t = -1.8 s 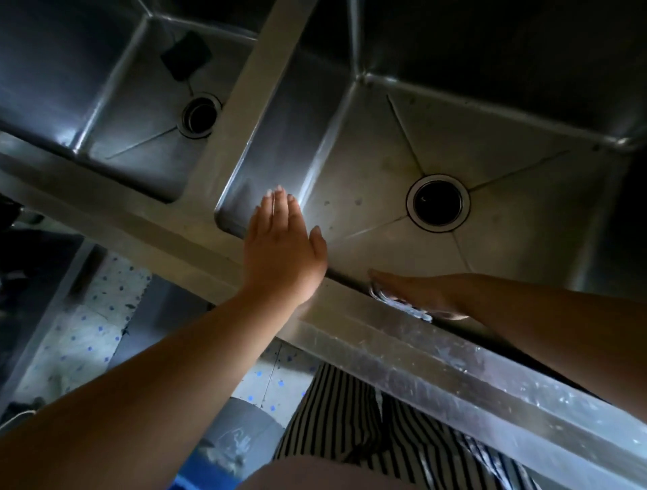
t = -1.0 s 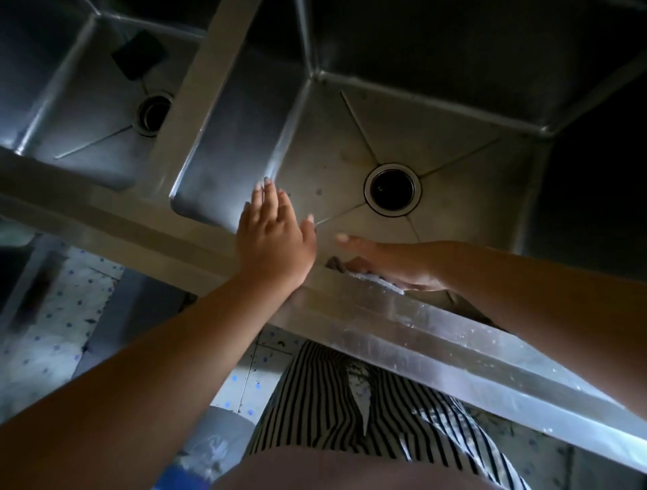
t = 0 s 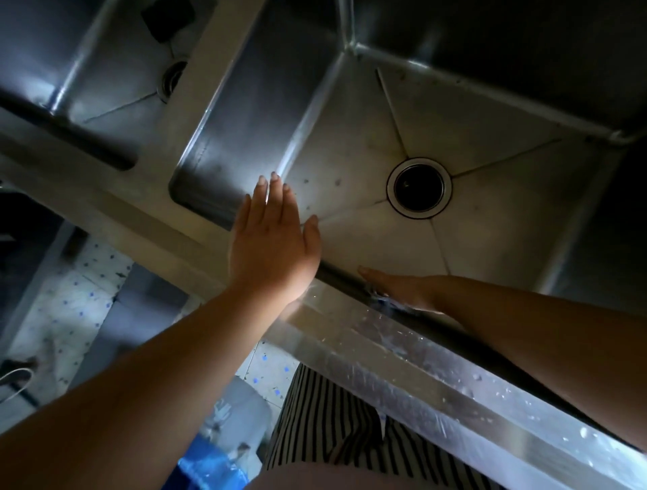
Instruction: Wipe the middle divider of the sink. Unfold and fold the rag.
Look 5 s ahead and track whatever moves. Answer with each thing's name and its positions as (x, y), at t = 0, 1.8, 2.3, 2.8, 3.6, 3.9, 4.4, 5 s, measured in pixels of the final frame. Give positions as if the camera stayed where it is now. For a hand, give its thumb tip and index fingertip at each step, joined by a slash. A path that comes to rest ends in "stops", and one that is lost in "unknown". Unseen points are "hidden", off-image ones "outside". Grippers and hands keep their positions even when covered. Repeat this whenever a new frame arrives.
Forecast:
gray cleaning rag: (389, 301) (455, 330) (485, 351) (525, 378) (578, 277) (630, 244) (607, 207) (604, 228)
left hand: (310, 214)/(281, 180) (384, 248)/(362, 202) (385, 247)/(363, 201) (386, 246)/(364, 203) (527, 199)/(540, 245) outside (594, 68)/(590, 122) (567, 210)/(572, 192)
right hand: (360, 274)/(355, 288) (409, 282)/(402, 311) unknown

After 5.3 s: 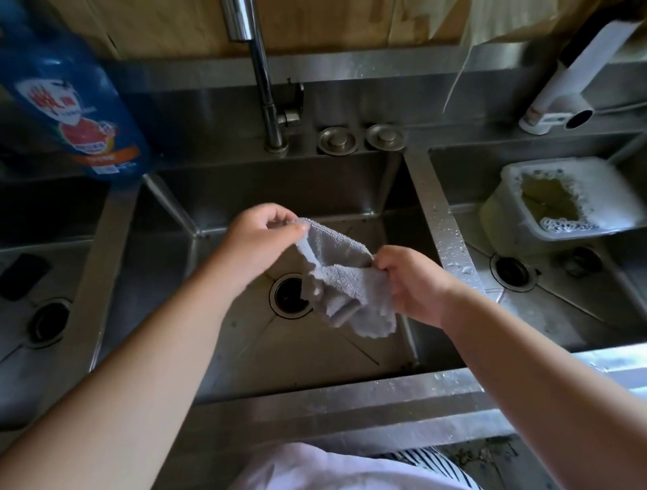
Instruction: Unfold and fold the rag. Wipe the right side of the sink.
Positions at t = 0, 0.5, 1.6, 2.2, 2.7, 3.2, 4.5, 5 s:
gray cleaning rag: (347, 281) (337, 251) (342, 280) (331, 254) (334, 271) (354, 282) (395, 217) (400, 199)
left hand: (306, 222)/(306, 226) (296, 236)/(296, 241) (315, 261)/(329, 282) (306, 232)/(297, 237) (309, 220)/(302, 231) (316, 241)/(309, 238) (296, 230)/(299, 230) (295, 239)/(298, 239)
right hand: (363, 268)/(359, 276) (388, 250)/(384, 242) (332, 266)/(331, 272) (346, 236)/(356, 246) (356, 228)/(321, 241) (347, 256)/(331, 267) (392, 239)/(388, 221) (394, 227)/(391, 205)

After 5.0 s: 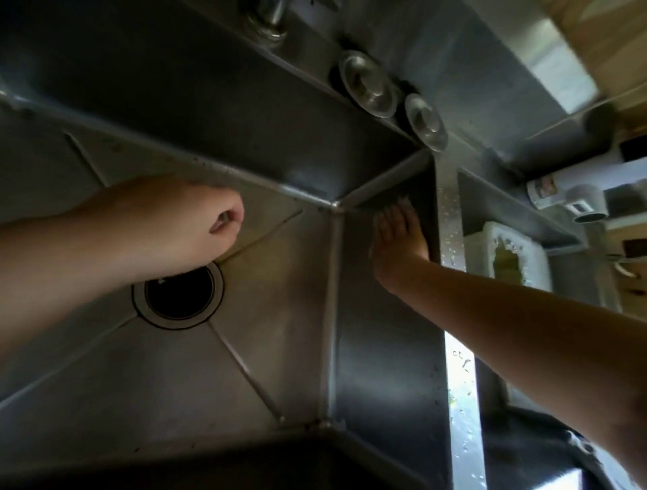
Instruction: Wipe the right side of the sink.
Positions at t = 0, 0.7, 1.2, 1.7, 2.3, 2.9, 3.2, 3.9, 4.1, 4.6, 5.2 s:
gray cleaning rag: (394, 214) (397, 202) (482, 205) (443, 239) (420, 203) (368, 245) (380, 241) (380, 313) (387, 331) (360, 372) (382, 385)
left hand: (241, 225)/(245, 225) (313, 245)/(314, 247) (359, 252)/(356, 251) (409, 247)/(409, 250) (365, 243)/(365, 245) (273, 233)/(277, 239) (272, 236)/(278, 241) (279, 265)/(281, 271) (274, 282)/(278, 286) (216, 323)/(212, 334) (206, 375)/(194, 385)
right hand: (371, 247)/(376, 213) (374, 241)/(375, 203) (492, 191)/(471, 209) (429, 251)/(420, 223) (381, 231)/(380, 197) (349, 277)/(346, 253) (363, 276)/(358, 250) (360, 362)/(352, 323) (375, 383)/(367, 351) (359, 402)/(356, 382) (388, 418)/(391, 403)

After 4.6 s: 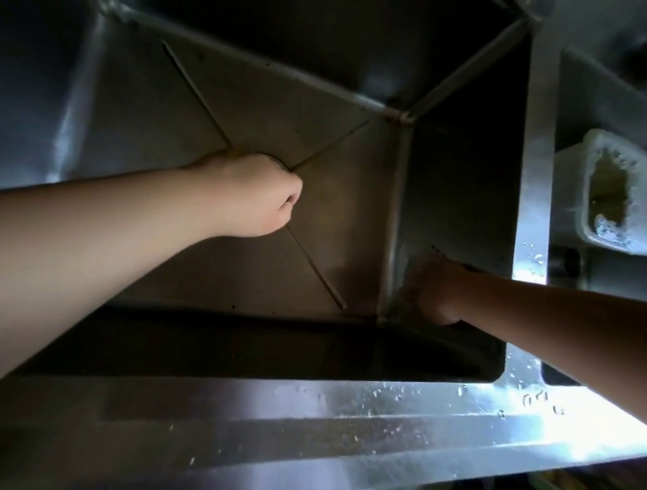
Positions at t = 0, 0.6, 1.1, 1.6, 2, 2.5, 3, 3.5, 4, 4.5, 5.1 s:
gray cleaning rag: (420, 275) (441, 282) (424, 291) (425, 290) (430, 282) (339, 330) (315, 185) (338, 164) (264, 133) (309, 107) (172, 133)
left hand: (295, 192)/(291, 203) (287, 237)/(278, 244) (288, 227)/(284, 232) (322, 256)/(307, 257) (328, 248)/(314, 250) (283, 219)/(280, 228) (212, 171)/(207, 181) (213, 134)/(216, 145) (163, 134)/(158, 113) (158, 150)/(147, 127) (141, 145)/(133, 124)
right hand: (416, 298)/(414, 285) (445, 307)/(449, 300) (423, 313)/(427, 307) (402, 268)/(417, 291) (426, 299)/(431, 290) (332, 318)/(332, 322) (322, 162)/(310, 178) (319, 178)/(330, 163) (257, 144)/(259, 120) (287, 112)/(306, 94) (169, 129)/(160, 116)

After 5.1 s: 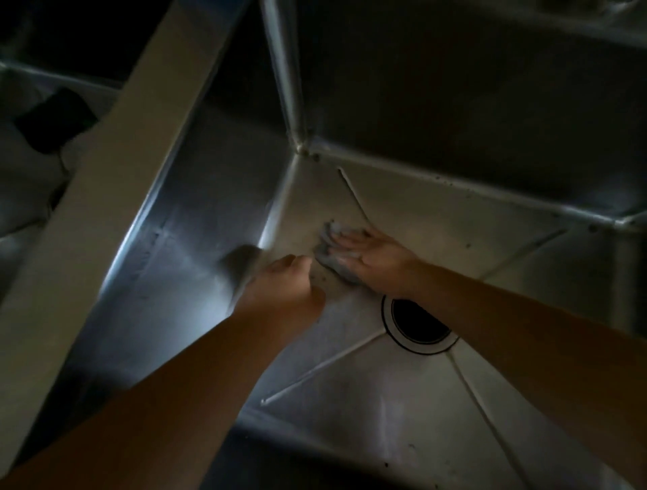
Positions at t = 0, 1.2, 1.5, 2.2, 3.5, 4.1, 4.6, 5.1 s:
gray cleaning rag: (338, 252) (454, 300) (464, 304) (429, 300) (579, 310) (552, 258) (562, 275) (479, 242)
left hand: (318, 276)/(311, 251) (346, 303)/(325, 279) (368, 306)/(347, 275) (356, 320)/(334, 289) (497, 279)/(490, 289) (463, 276)/(441, 267) (464, 271)/(446, 270) (394, 287)/(384, 289)
right hand: (338, 251)/(327, 234) (493, 261)/(433, 268) (474, 258)/(457, 276) (411, 279)/(440, 293) (603, 280)/(575, 294) (517, 259)/(552, 243) (540, 272)/(560, 259) (478, 235)/(485, 218)

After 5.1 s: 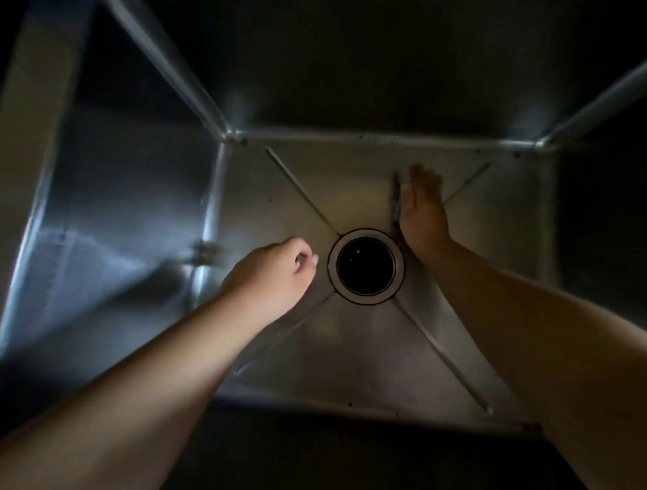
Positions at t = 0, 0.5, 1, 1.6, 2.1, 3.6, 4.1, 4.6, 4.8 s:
gray cleaning rag: (409, 192) (424, 188) (438, 244) (419, 215) (375, 253) (490, 228) (505, 241) (509, 247) (468, 223)
left hand: (315, 250)/(312, 253) (288, 251)/(287, 253) (314, 264)/(314, 268) (342, 231)/(342, 240) (275, 268)/(274, 279) (339, 264)/(330, 251) (324, 247)/(319, 237) (290, 235)/(287, 237) (265, 260)/(256, 267)
right hand: (405, 185)/(413, 167) (446, 165)/(421, 179) (424, 257)/(432, 239) (415, 193)/(395, 183) (351, 209)/(363, 236) (477, 245)/(497, 221) (494, 258)/(517, 237) (505, 262)/(523, 247) (467, 228)/(484, 212)

